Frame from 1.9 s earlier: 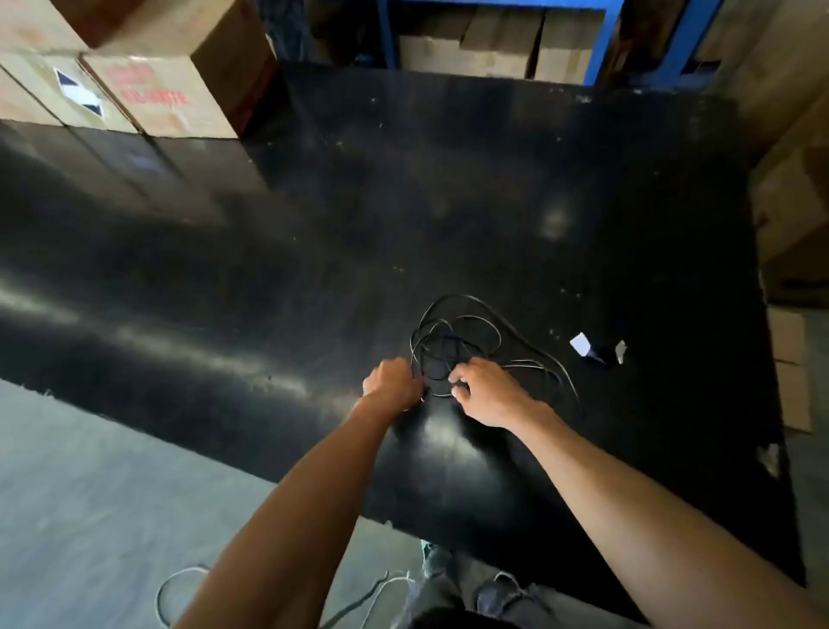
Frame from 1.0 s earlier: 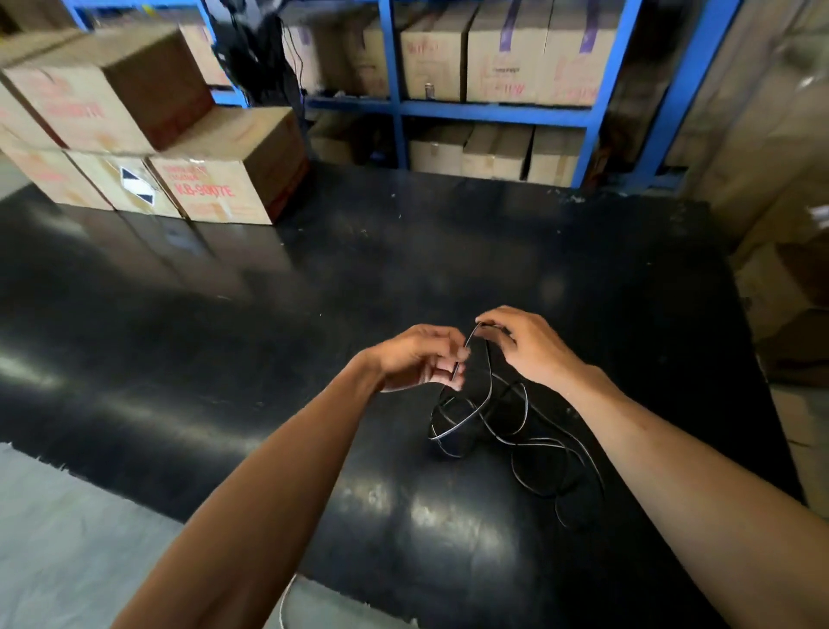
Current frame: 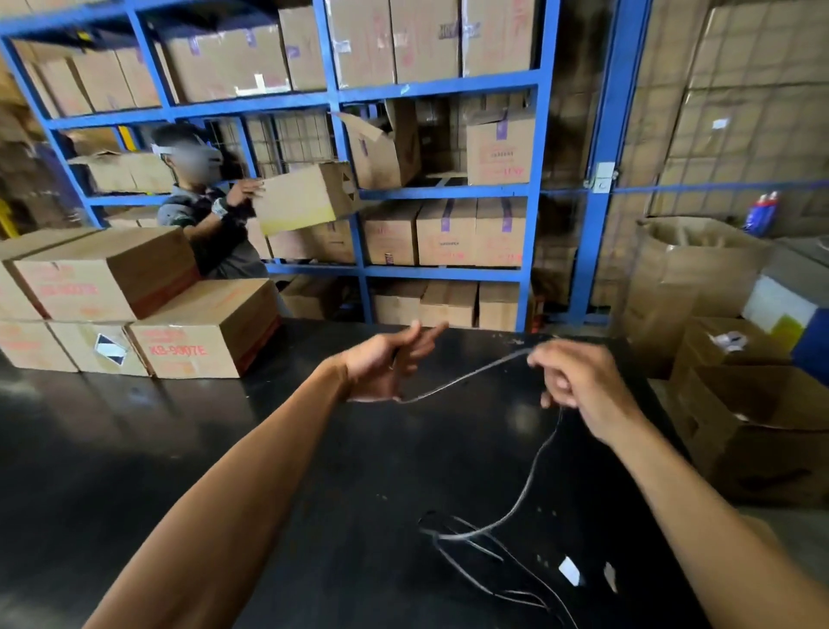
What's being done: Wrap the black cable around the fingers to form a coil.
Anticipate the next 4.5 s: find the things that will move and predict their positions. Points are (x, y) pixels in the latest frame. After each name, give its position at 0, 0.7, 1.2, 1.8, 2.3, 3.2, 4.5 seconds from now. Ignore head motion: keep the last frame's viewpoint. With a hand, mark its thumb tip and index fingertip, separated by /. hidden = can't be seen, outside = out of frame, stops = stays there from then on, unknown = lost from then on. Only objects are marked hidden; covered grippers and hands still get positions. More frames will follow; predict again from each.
black cable: (512, 480) (481, 465) (522, 481) (518, 480) (511, 373) (524, 383) (465, 274)
left hand: (426, 325)/(452, 332) (383, 264)/(416, 257) (478, 326)/(518, 339) (413, 287)/(443, 297) (484, 292)/(537, 293) (506, 324)/(555, 333) (434, 232)/(475, 223)
right hand: (531, 351)/(526, 367) (480, 403)/(475, 426) (527, 256)/(528, 267) (537, 326)/(535, 345) (526, 292)/(525, 303) (525, 275)/(524, 287) (500, 378)/(492, 400)

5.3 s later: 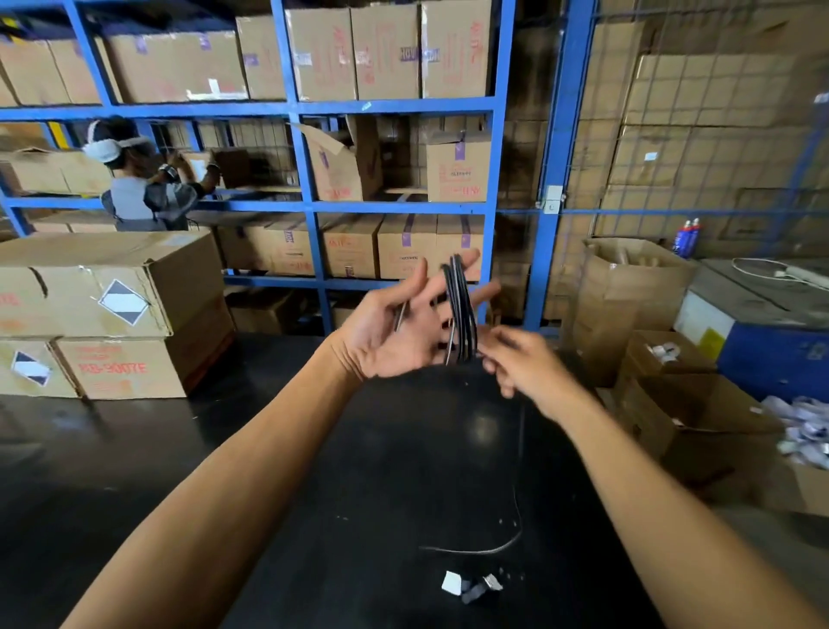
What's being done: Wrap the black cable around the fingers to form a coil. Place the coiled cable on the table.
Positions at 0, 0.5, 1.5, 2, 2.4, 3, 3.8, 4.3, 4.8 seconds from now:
black cable: (459, 314) (405, 344) (419, 350) (452, 289) (433, 317) (470, 366) (472, 386) (450, 420) (413, 486)
white label with black strap: (452, 584) (452, 584) (452, 584) (452, 584) (452, 584) (452, 584) (452, 584) (452, 584) (451, 563)
white label with black strap: (492, 582) (492, 582) (492, 582) (492, 582) (492, 582) (492, 582) (492, 582) (492, 582) (469, 553)
left hand: (432, 272)/(480, 271) (408, 305)/(423, 327) (422, 313)/(428, 341) (418, 244)/(471, 241) (401, 269)/(449, 277) (435, 295)/(498, 345) (459, 355)/(470, 365) (432, 386)/(442, 392) (402, 455)/(405, 450)
right hand: (475, 332)/(469, 344) (469, 322)/(467, 332) (492, 309)/(480, 299) (466, 333)/(456, 333) (463, 357)/(463, 349) (452, 357)/(476, 311) (500, 363)/(493, 345) (469, 399)/(461, 386) (470, 567)/(466, 566)

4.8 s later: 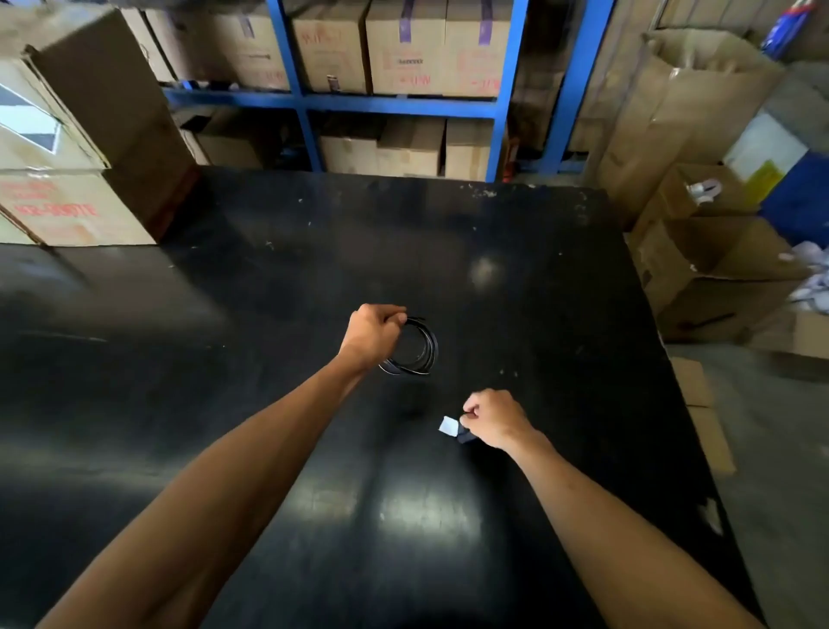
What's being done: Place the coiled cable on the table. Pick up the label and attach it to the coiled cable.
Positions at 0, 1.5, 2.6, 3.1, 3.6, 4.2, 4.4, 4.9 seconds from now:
black cable: (411, 346) (463, 354) (457, 324) (469, 323) (481, 312) (481, 296) (480, 290) (460, 291)
white label with black strap: (449, 427) (456, 306) (439, 280) (458, 288) (486, 267) (489, 261) (480, 261) (481, 307)
left hand: (398, 315)/(402, 309) (451, 319)/(455, 318) (434, 284)/(438, 282) (454, 267)/(458, 283) (479, 267)/(480, 276) (469, 255)/(476, 267) (445, 272)/(458, 268) (433, 264)/(442, 264)
right hand: (468, 419)/(465, 417) (478, 330)/(480, 330) (478, 301)/(482, 290) (484, 281)/(489, 272) (491, 261)/(494, 255) (505, 269)/(493, 283) (510, 261)/(507, 262) (476, 304)/(471, 265)

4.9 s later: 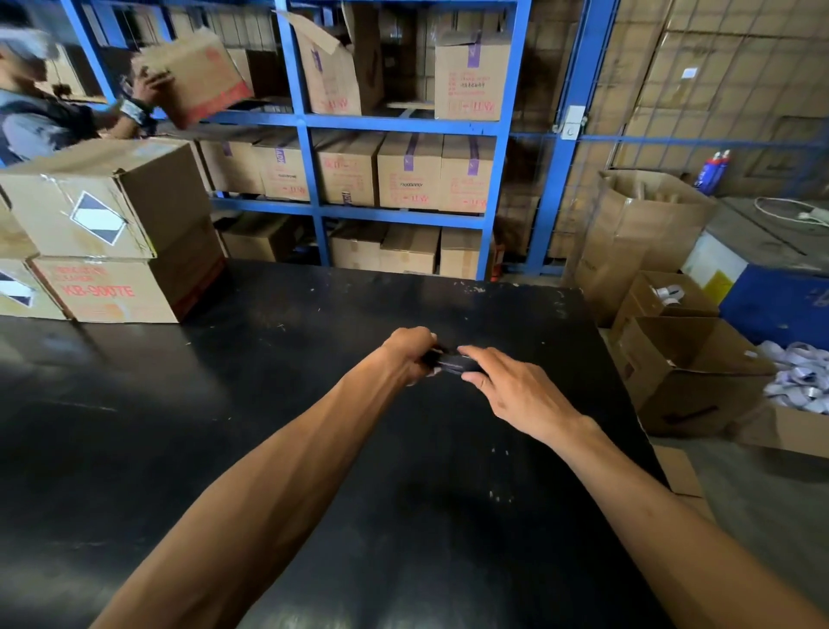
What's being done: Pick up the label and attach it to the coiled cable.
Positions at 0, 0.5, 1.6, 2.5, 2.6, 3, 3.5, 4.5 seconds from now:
black cable: (453, 363) (464, 363) (467, 362) (465, 380) (470, 379) (469, 373) (472, 382) (457, 395)
white label with black strap: (467, 365) (467, 400) (486, 395) (484, 411) (486, 415) (480, 406) (482, 415) (473, 431)
white label with black strap: hidden hidden hidden hidden (484, 365) (534, 335) (503, 335) (468, 374)
left hand: (431, 341)/(439, 341) (455, 330)/(465, 344) (481, 353)/(471, 347) (453, 370)/(471, 369) (467, 369)/(477, 369) (471, 337)/(471, 355) (468, 349)/(480, 366) (458, 347)/(456, 360)
right hand: (467, 373)/(463, 342) (499, 320)/(499, 336) (494, 358)/(489, 332) (491, 376)/(477, 355) (495, 369)/(485, 351) (546, 334)/(545, 318) (510, 332)/(504, 323) (469, 379)/(472, 363)

